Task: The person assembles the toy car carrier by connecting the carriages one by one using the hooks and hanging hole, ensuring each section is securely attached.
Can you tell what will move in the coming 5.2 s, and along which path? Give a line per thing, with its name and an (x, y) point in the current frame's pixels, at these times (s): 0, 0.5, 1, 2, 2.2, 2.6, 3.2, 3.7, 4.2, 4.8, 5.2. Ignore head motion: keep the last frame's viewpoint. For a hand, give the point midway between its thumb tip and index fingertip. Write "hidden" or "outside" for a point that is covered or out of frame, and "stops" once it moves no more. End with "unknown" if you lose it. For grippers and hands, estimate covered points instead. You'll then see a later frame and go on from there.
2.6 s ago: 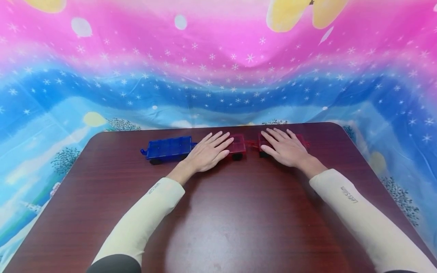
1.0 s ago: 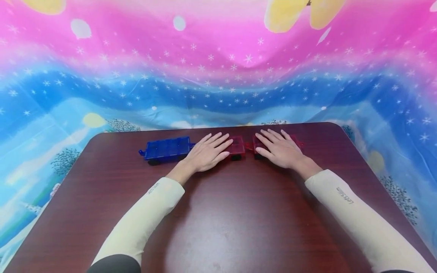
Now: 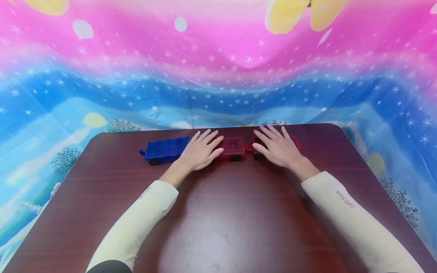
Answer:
left hand: (225, 144) (211, 142) (203, 142) (185, 144) (180, 145) (176, 148) (175, 147) unknown

